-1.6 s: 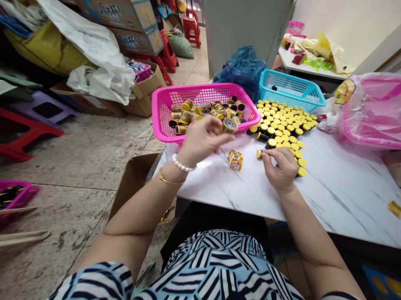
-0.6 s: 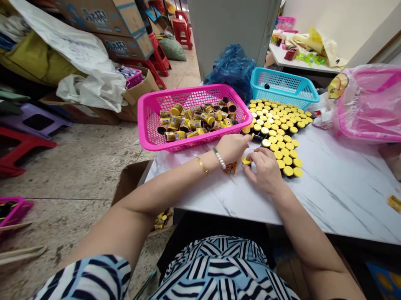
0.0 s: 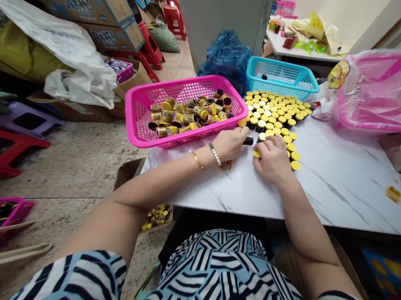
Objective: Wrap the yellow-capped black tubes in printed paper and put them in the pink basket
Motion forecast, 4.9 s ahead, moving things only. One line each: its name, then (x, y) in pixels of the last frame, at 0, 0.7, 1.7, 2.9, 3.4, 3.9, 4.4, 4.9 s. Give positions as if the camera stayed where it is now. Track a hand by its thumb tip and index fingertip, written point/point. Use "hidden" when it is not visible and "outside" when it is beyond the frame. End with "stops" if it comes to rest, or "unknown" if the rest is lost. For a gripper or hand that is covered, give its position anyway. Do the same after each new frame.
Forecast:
yellow printed wrapper: hidden (226, 159) (239, 166) (233, 165) (236, 164) (233, 163) (230, 164) (219, 170)
left hand: (240, 143)/(243, 136) (222, 161)/(223, 161) (227, 174)/(228, 174) (232, 172)/(228, 169) (235, 173)/(228, 168) (225, 171)/(223, 167) (229, 170)/(226, 166) (218, 169)/(219, 170)
right hand: (257, 156)/(254, 150) (246, 160)/(244, 160) (241, 159)/(243, 168) (238, 163)/(239, 161) (239, 162)/(239, 161) (237, 161)/(240, 164) (231, 167)/(233, 169) (242, 153)/(240, 143)

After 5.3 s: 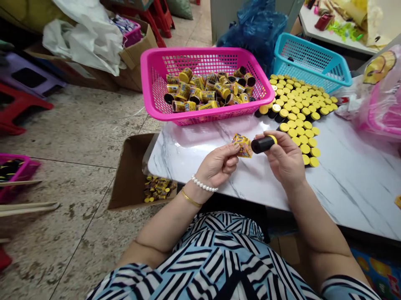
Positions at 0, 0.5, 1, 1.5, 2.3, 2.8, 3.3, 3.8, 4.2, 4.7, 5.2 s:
yellow-capped black tube: (264, 144) (261, 145) (258, 151) (258, 152) (261, 149) (262, 147) (261, 152) (262, 154) (262, 149) (253, 143) (249, 143)
yellow printed wrapper: (244, 149) (246, 149) (244, 150) (244, 150) (243, 149) (244, 147) (246, 151) (248, 152) (251, 145) (244, 140) (245, 141)
left hand: (243, 147)/(237, 147) (245, 146)/(240, 148) (241, 145)/(239, 149) (243, 147)/(238, 150) (240, 146)/(239, 152) (244, 146)/(240, 149) (246, 149)/(242, 154) (243, 149)/(240, 151) (258, 158)/(260, 145) (252, 146)/(257, 134) (253, 150)/(254, 138)
right hand: (270, 147)/(266, 134) (266, 147)/(264, 139) (256, 158)/(263, 145) (255, 160)/(261, 147) (259, 157)/(267, 144) (261, 155)/(264, 142) (257, 160)/(261, 148) (258, 160)/(263, 148) (262, 155)/(263, 141) (261, 153)/(263, 138) (256, 152)/(258, 140)

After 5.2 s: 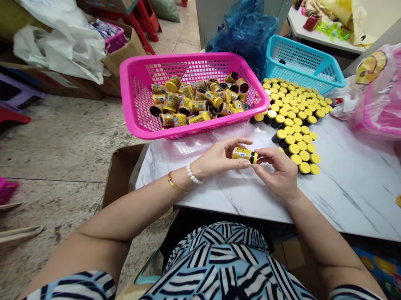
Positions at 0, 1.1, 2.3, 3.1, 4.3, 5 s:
yellow-capped black tube: (247, 156) (245, 163) (246, 157) (243, 166) (251, 163) (245, 170)
yellow printed wrapper: (242, 154) (242, 161) (243, 157) (241, 167) (249, 162) (244, 169)
left hand: (252, 165)/(252, 150) (252, 160)/(248, 162) (250, 162)/(249, 155) (249, 157)/(247, 170) (253, 160)/(250, 162) (253, 157)/(245, 168)
right hand: (255, 165)/(256, 152) (250, 168)/(251, 157) (252, 163)/(257, 156) (252, 175)/(248, 162) (257, 161)/(256, 158) (251, 177)/(250, 171)

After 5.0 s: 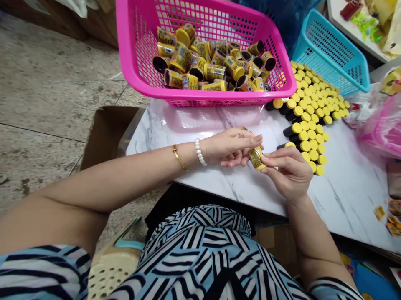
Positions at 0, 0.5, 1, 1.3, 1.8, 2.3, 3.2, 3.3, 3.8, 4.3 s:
yellow-capped black tube: (257, 157) (256, 154) (229, 49) hidden hidden hidden hidden hidden hidden hidden
yellow printed wrapper: (256, 157) (255, 154) (229, 49) hidden hidden hidden hidden hidden hidden hidden
yellow-capped black tube: (286, 147) (286, 147) (286, 147) (286, 147) (286, 147) (286, 147) (286, 147) (288, 148) (285, 153) (275, 155)
yellow printed wrapper: hidden hidden (252, 145) (252, 146) (277, 152) (273, 159) (253, 154) (251, 150) (262, 152) (259, 153)
left hand: (272, 145)/(257, 156) (269, 139)/(256, 151) (250, 61)/(228, 48) (249, 145)/(245, 146) (267, 155)/(270, 149) (266, 165)/(264, 163) (250, 151)/(244, 152) (247, 148)/(239, 148) (256, 148)/(249, 151) (255, 146)/(247, 149)
right hand: (260, 167)/(264, 160) (256, 163)/(262, 148) (291, 145)/(290, 142) (281, 148)/(279, 145) (274, 149)/(269, 153) (275, 153)/(268, 163) (272, 153)/(283, 140) (281, 149)/(291, 138) (288, 160)/(288, 143) (269, 162)/(279, 148)

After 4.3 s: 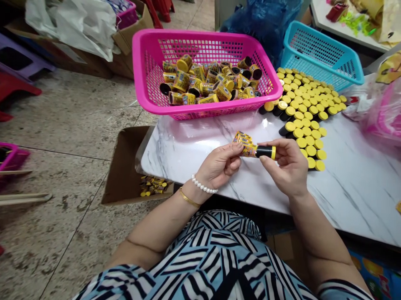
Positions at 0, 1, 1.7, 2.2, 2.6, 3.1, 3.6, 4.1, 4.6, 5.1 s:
yellow-capped black tube: (266, 152) (275, 130) (258, 138) (258, 138) (255, 142) (256, 148) (254, 149) (253, 151) (254, 146) hidden
yellow printed wrapper: (249, 150) (266, 125) (252, 132) (255, 137) (254, 141) (254, 145) (252, 147) (251, 150) (253, 146) hidden
left hand: (246, 145)/(241, 149) (268, 131)/(267, 122) (259, 138)/(256, 133) (260, 140)/(256, 135) (260, 133)/(251, 141) (263, 134)/(254, 150) stops
right hand: (261, 158)/(269, 145) (273, 140)/(276, 122) (262, 149)/(262, 139) (258, 145)/(263, 137) (262, 147)/(258, 135) (259, 154)/(263, 145) (260, 155)/(261, 146) (259, 156)/(260, 150) (257, 152)/(258, 143) (289, 138)/(285, 133)

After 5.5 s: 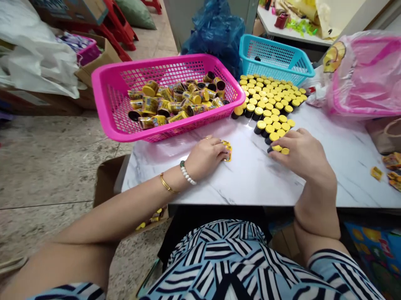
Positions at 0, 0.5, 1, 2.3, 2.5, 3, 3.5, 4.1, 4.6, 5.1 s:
yellow-capped black tube: (275, 149) (272, 148) (253, 146) (250, 143) (250, 143) (251, 147) (246, 138) (244, 146) (239, 148) (229, 147)
yellow printed wrapper: (227, 151) (230, 153) (230, 153) (235, 145) (234, 146) (226, 146) (225, 141) (229, 143) (228, 145) (225, 146)
yellow-capped black tube: hidden (270, 138) (253, 137) stops
left hand: (229, 154)/(227, 157) (231, 148)/(228, 147) (229, 156)/(229, 159) (234, 150)/(234, 146) (234, 150)/(230, 150) (229, 139)/(226, 141) (227, 136)/(225, 140) (229, 135)/(227, 143) (232, 148)/(231, 140) (236, 156)/(234, 144)
right hand: (266, 147)/(268, 144) (274, 147)/(273, 145) (252, 149)/(253, 144) (238, 153)/(240, 162) (233, 154)/(240, 165) (247, 150)/(250, 140) (244, 148)/(246, 135) (239, 154)/(243, 141) (238, 157)/(238, 141) (238, 156)/(235, 142)

